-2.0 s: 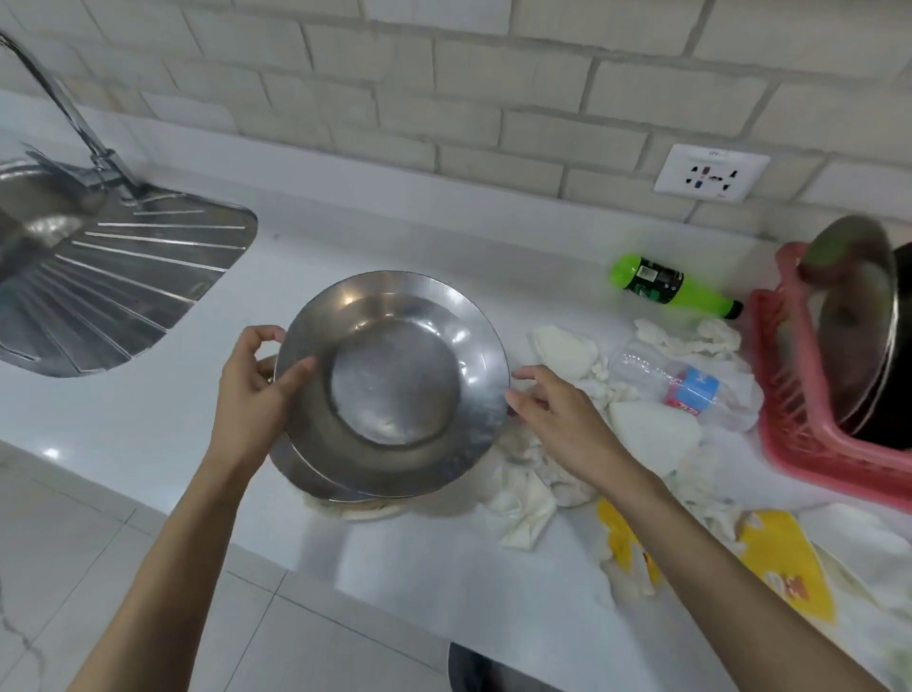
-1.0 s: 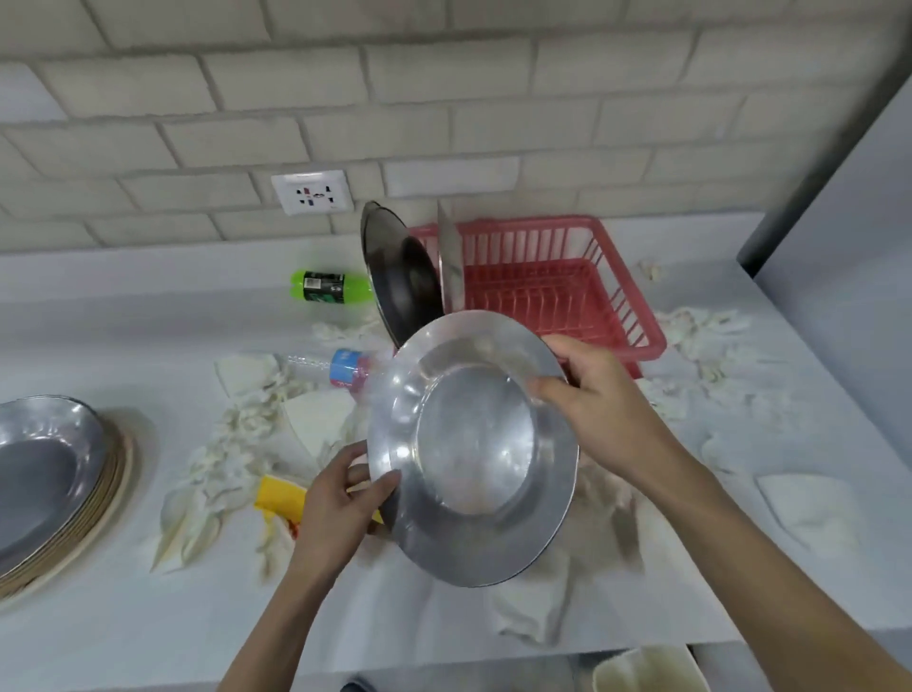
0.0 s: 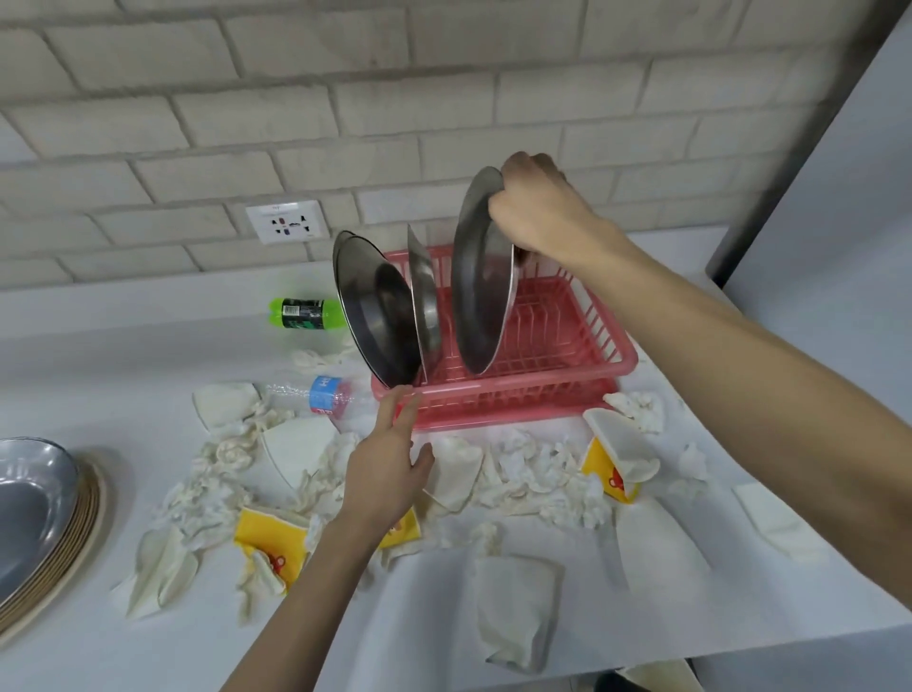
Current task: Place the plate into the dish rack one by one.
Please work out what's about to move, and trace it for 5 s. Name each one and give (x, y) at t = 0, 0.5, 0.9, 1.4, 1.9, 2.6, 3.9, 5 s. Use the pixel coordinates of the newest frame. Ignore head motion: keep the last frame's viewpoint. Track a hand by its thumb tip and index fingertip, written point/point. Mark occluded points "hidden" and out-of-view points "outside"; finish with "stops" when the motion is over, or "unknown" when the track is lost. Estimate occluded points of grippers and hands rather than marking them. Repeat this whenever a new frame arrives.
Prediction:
steel plate: (484, 271) (456, 298) (450, 305) (449, 311) (447, 314) (445, 303) stops
steel plate: (14, 517) (14, 517) (14, 517) (14, 517) (14, 517) (14, 517) outside (190, 440)
left hand: (430, 446)/(423, 397) (426, 452)/(423, 397) (428, 452)/(424, 395) (424, 446)/(423, 397) (419, 437)/(424, 398) (220, 456)/(235, 461) outside (75, 435)/(51, 403)
right hand: (517, 200)/(513, 206) (461, 239)/(450, 237) (440, 247)/(440, 251) (453, 250)/(438, 237) (430, 252)/(444, 247) (256, 382)/(269, 400) (49, 488)/(80, 494) (268, 411)/(252, 398)

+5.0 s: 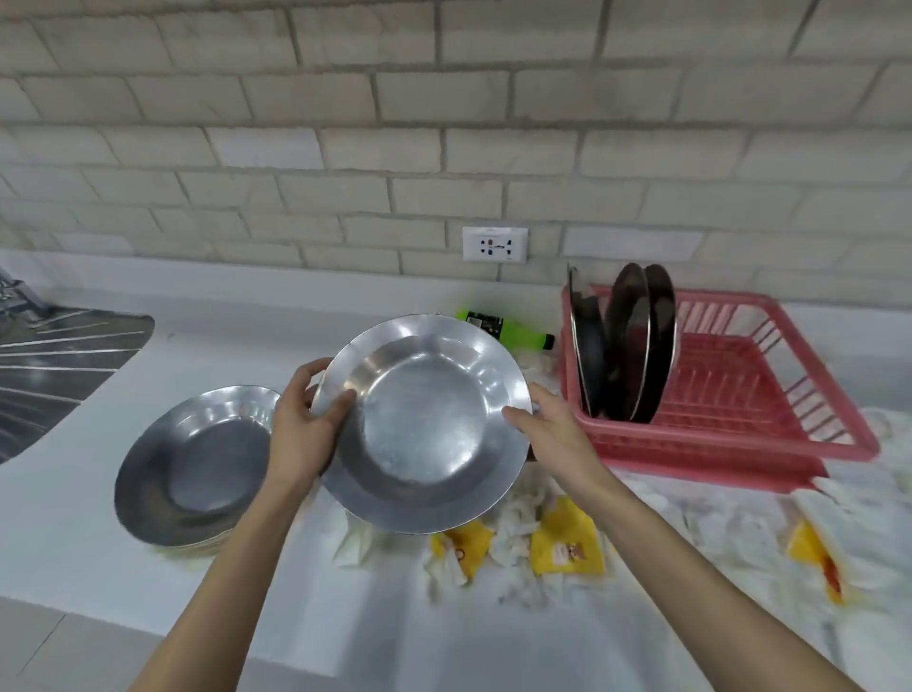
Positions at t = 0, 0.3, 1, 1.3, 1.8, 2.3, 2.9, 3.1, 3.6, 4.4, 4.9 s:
steel plate: (422, 422) (544, 479) (885, 473) (859, 382) (760, 330) (706, 341) (690, 349) stops
left hand: (350, 396)/(342, 366) (485, 457)/(463, 409) (669, 484)/(659, 446) (661, 493)/(657, 446) (640, 481)/(645, 429) (633, 471)/(646, 427) (630, 471)/(644, 429) (632, 472)/(645, 427) (648, 483)/(671, 462) (439, 657)/(470, 647) (152, 564)/(155, 563)
right hand: (506, 414)/(493, 399) (648, 455)/(631, 448) outside outside (822, 262)/(831, 268) (741, 283)/(730, 287) (697, 278)/(692, 295) (719, 296)/(703, 258) (778, 309)/(766, 340) (530, 667)/outside (316, 647)/(303, 654)

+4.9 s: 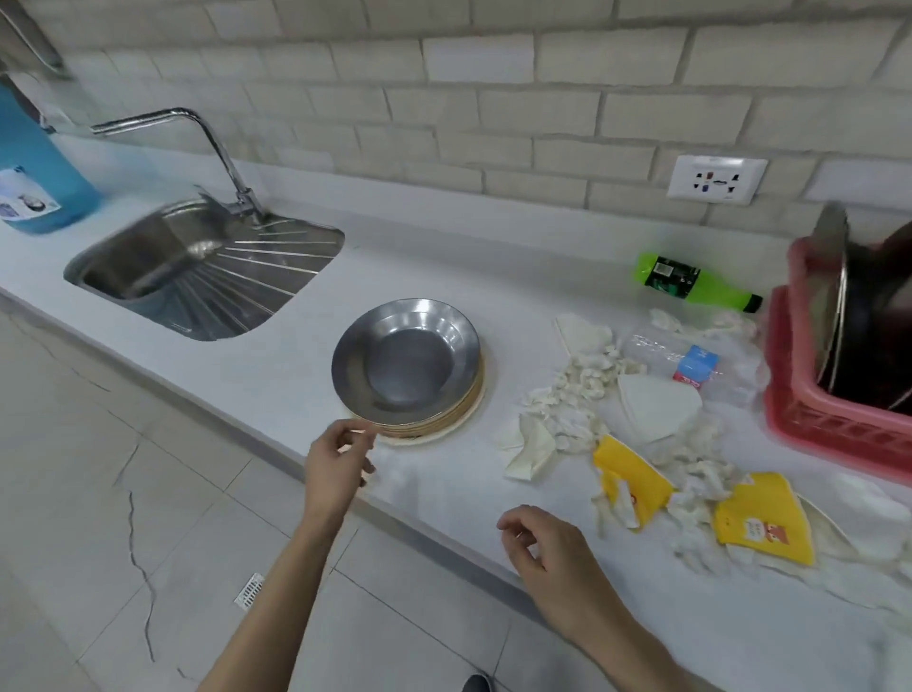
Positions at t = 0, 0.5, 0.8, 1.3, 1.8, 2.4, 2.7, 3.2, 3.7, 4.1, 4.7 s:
steel plate: (406, 361) (411, 367) (391, 355) (508, 399) (709, 574) outside outside outside outside outside outside
left hand: (369, 430)/(370, 431) (350, 356)/(323, 376) (328, 332)/(310, 355) (433, 353)/(441, 345) (623, 506)/(640, 487) outside outside (861, 481)/(908, 430) (853, 487)/(903, 446) (848, 492)/(892, 476) (848, 489)/(887, 483)
right hand: (504, 534)/(493, 536) (458, 480)/(444, 492) (472, 465)/(456, 470) (575, 425)/(559, 432) (878, 652)/(851, 629) outside outside outside outside outside outside

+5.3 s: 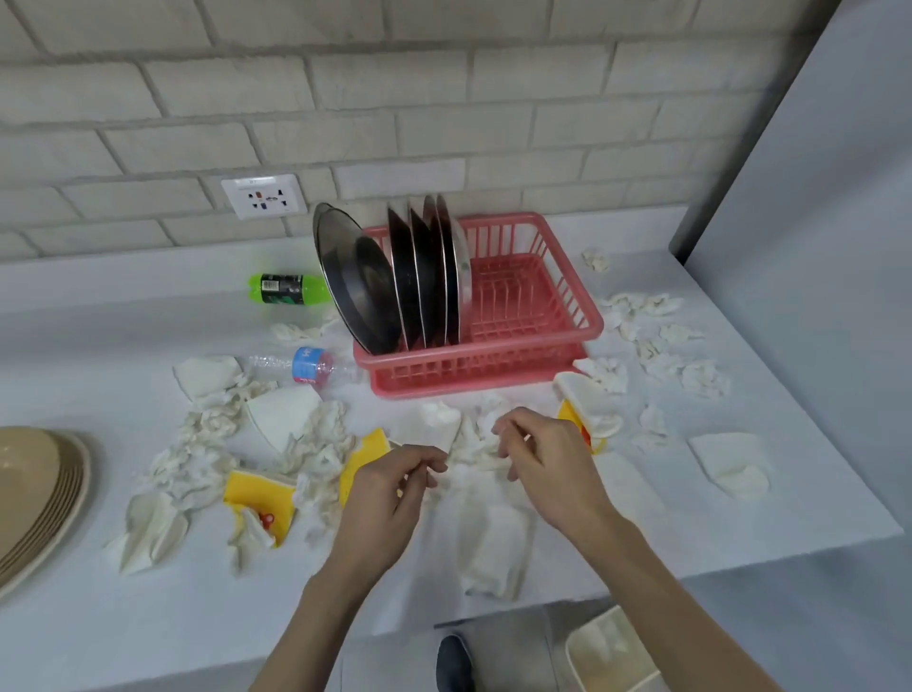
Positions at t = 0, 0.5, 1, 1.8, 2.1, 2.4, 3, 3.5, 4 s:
tan plate: (11, 492) (11, 492) (11, 492) (18, 503) outside (28, 513) (78, 503) (319, 451) (565, 372)
left hand: (413, 472)/(446, 463) (324, 671)/(350, 660) outside outside outside outside outside (190, 479)/(180, 429) (445, 432)/(447, 388)
right hand: (507, 420)/(498, 440) (397, 647)/(395, 668) outside outside outside outside (65, 517)/(64, 539) (307, 484)/(284, 471) (629, 324)/(653, 361)

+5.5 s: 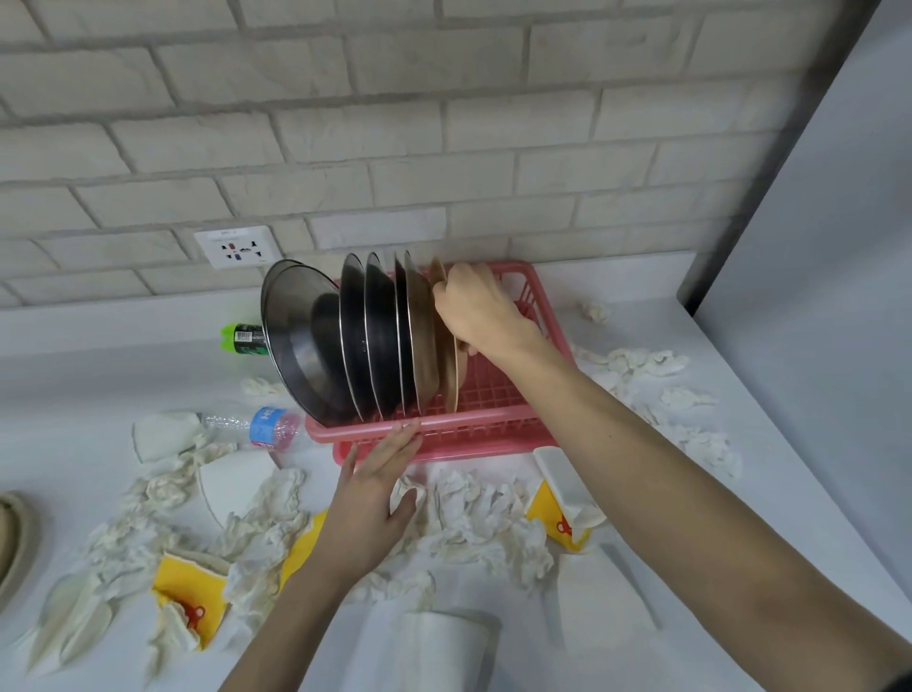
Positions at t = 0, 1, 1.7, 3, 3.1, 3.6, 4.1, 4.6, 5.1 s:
tan plate: (4, 539) (4, 539) (4, 539) (4, 539) (4, 539) (4, 539) outside outside (74, 525)
left hand: (411, 488)/(421, 432) (413, 486)/(424, 438) (411, 487)/(428, 446) (219, 561)/(216, 588) (130, 582)/(114, 638) outside outside outside outside
right hand: (445, 281)/(452, 298) (458, 317)/(461, 334) (452, 360)/(464, 345) (314, 523)/(317, 541) (251, 535)/(252, 556) outside outside (15, 600)/(8, 615) (107, 524)/(109, 540)

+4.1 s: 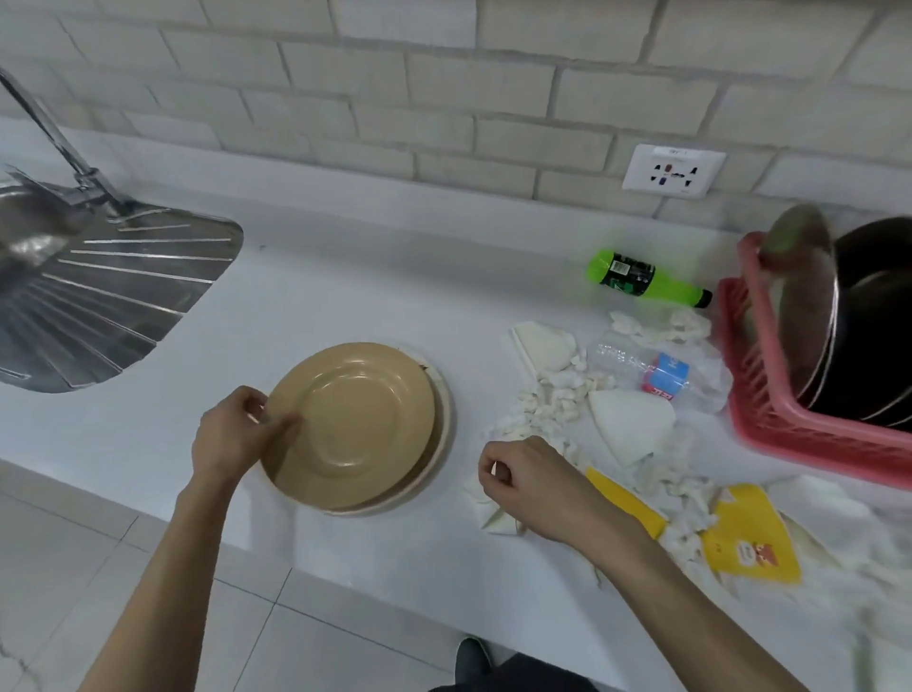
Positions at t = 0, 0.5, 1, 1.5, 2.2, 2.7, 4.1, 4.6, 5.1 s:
tan plate: (348, 425) (358, 406) (499, 410) (799, 511) outside outside outside outside outside
left hand: (298, 415)/(272, 410) (310, 363)/(303, 341) (452, 364)/(453, 334) (757, 466)/(758, 431) outside outside outside outside outside
right hand: (491, 474)/(491, 491) (529, 473)/(528, 485) (666, 448)/(659, 463) outside outside outside outside outside outside

